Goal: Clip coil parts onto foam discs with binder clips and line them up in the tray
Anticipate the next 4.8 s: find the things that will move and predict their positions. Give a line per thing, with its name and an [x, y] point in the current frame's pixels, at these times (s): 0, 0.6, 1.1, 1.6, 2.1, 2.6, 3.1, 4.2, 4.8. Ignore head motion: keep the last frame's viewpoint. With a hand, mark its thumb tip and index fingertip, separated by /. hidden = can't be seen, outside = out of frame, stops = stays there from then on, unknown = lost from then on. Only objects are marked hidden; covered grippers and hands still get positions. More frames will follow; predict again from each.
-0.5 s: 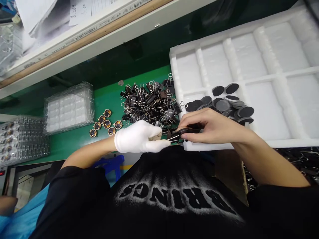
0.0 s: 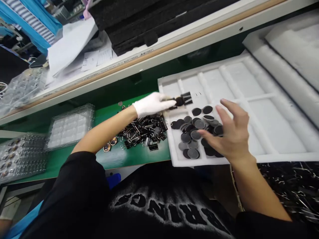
gold ring and disc clamped with binder clips: [180, 101] [170, 78] [168, 81] stops
gold ring part: [113, 141] [113, 141] [113, 141] [109, 140] [152, 142] [158, 141] [161, 147] [156, 142] [162, 137]
dark foam disc: hidden hidden hidden [216, 129] [154, 145] [161, 140] [164, 147] [158, 144] [165, 138]
left hand: [176, 103]/[171, 106] [164, 84]/[161, 77] [111, 141]/[109, 133] [113, 144]/[110, 139] [156, 148]/[154, 138] [162, 145]/[161, 136] [155, 138]/[156, 135] [155, 142]/[142, 144] [150, 144]/[139, 148]
right hand: [199, 127]/[209, 109] [223, 124]/[216, 117] unknown

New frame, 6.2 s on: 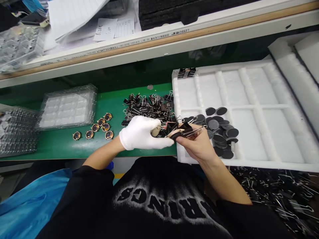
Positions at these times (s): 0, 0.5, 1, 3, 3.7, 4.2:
gold ring part: [175, 132] [183, 121] [187, 124] [186, 78] stops
dark foam disc: [176, 135] [185, 122] [189, 127] hidden hidden hidden
black binder clip: [187, 127] [195, 117] [198, 123] [192, 78] stops
black binder clip: [168, 127] [173, 124] [176, 126] [181, 79] stops
gold ring part: [109, 135] [109, 135] [109, 135] [110, 138] [151, 135] [166, 133]
dark foam disc: hidden hidden hidden [176, 128] [157, 136] [168, 136]
left hand: [169, 140]/[151, 135] [167, 129]/[157, 137] [174, 120]/[172, 135] [116, 138]/[108, 136] [160, 143]/[152, 119] [167, 141]/[163, 122]
right hand: [172, 141]/[173, 131] [184, 120]/[184, 120] [183, 129]/[186, 124] [176, 130]/[177, 125] [169, 143]/[158, 137] [169, 139]/[173, 125]

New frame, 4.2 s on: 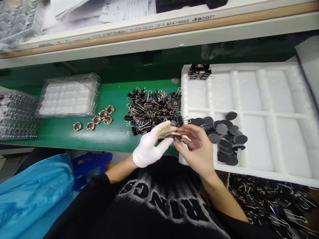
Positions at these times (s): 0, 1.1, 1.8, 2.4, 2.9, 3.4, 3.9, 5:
gold ring part: [173, 135] [166, 139] [184, 131] [185, 132] [183, 133] [178, 132] [169, 121] [181, 147]
dark foam disc: [174, 137] [170, 140] [186, 132] [185, 135] [184, 135] [180, 134] [169, 126] [180, 150]
black binder clip: hidden [164, 130] [174, 129] [175, 135] [175, 136] [187, 126] [177, 125] [194, 147]
black binder clip: hidden hidden hidden hidden hidden [139, 102] [160, 120] [169, 139]
left hand: [172, 143]/[171, 122] [157, 128]/[147, 140] [160, 137]/[150, 139] [165, 140]/[151, 141] [161, 135]/[152, 140] [140, 108]/[139, 105] [161, 125]/[156, 125] [167, 148]/[152, 141]
right hand: [175, 140]/[181, 126] [171, 138]/[169, 134] [185, 131]/[183, 126] [182, 132]/[180, 129] [180, 133]/[178, 126] [178, 132]/[178, 123] [164, 135]/[164, 120] [178, 155]/[173, 150]

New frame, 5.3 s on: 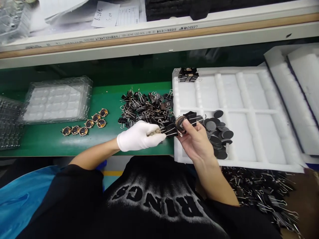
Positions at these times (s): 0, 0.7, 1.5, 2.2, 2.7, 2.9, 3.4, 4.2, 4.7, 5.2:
gold ring part: [180, 124] [184, 126] [188, 80] [187, 83] stops
black binder clip: [191, 118] [195, 125] [194, 79] [193, 83] [193, 83] [193, 83] hidden hidden hidden hidden
black binder clip: [171, 129] [173, 129] [183, 79] [183, 84] [183, 84] [183, 84] hidden hidden hidden hidden
gold ring part: [104, 113] [104, 113] [104, 113] [104, 113] [104, 113] [105, 113] [140, 125] [160, 130] [154, 133] [128, 114]
dark foam disc: hidden hidden [218, 113] [222, 108] [178, 123] [167, 125] [143, 123] [163, 131] [156, 134] [133, 115]
left hand: [163, 136]/[151, 140] [174, 115]/[171, 137] [186, 83]/[182, 78] [117, 95]/[116, 93] [108, 119]/[99, 109] [109, 116]/[104, 107] [145, 132]/[145, 107] [124, 108]/[119, 109] [117, 100]/[114, 109] [120, 111]/[125, 105]
right hand: [184, 119]/[185, 122] [180, 130]/[185, 123] [217, 115]/[217, 109] [221, 109]/[222, 104] [174, 124]/[175, 119] [166, 125]/[166, 120] [153, 132]/[143, 124] [159, 132]/[160, 131] [152, 135]/[151, 133] [129, 116]/[132, 114]

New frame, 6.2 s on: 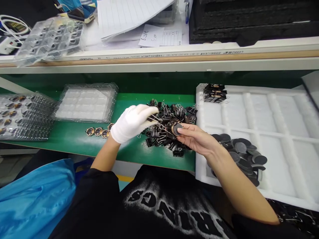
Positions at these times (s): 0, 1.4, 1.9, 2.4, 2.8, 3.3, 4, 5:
gold ring part: [176, 128] [213, 133] [215, 134] [202, 132] [197, 127] [186, 137] [201, 147] [204, 139]
dark foam disc: [177, 129] [215, 134] [216, 135] [203, 134] [198, 127] [188, 138] [203, 148] [204, 142]
black binder clip: [165, 121] [200, 139] [200, 137] [190, 137] [190, 132] hidden hidden [213, 141]
black binder clip: hidden [143, 119] [143, 119] [143, 119] [141, 118] [180, 127] [192, 141] [198, 134]
left hand: [154, 120]/[154, 110] [191, 144]/[176, 148] [192, 142]/[178, 147] [179, 139]/[171, 142] [143, 115]/[135, 120] [173, 119]/[168, 131] [180, 140]/[162, 138] [196, 132]/[179, 143]
right hand: [176, 129]/[174, 128] [215, 133]/[211, 133] [214, 136]/[210, 133] [201, 132]/[199, 131] [200, 125]/[197, 128] [190, 136]/[182, 133] [199, 147]/[193, 144] [204, 141]/[198, 141]

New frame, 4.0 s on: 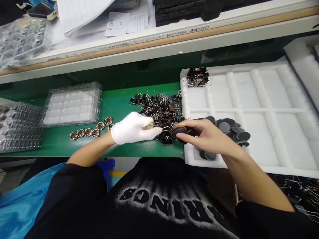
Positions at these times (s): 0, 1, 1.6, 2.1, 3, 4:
gold ring part: [178, 132] [183, 124] [224, 117] [237, 117] [237, 115] [215, 87]
dark foam disc: [180, 133] [180, 126] [206, 121] [216, 119] [213, 118] hidden
black binder clip: hidden [193, 124] [240, 115] [257, 116] [250, 114] [226, 86]
black binder clip: [167, 127] [172, 120] [198, 114] [209, 117] [209, 114] [200, 88]
left hand: [158, 129]/[141, 130] [170, 118]/[159, 131] [205, 119]/[193, 118] [218, 121]/[197, 121] [217, 119]/[196, 121] [202, 94]/[194, 90]
right hand: [176, 132]/[171, 131] [179, 126]/[174, 127] [215, 119]/[208, 112] [280, 90]/[233, 112] [260, 91]/[227, 111] [251, 93]/[234, 97]

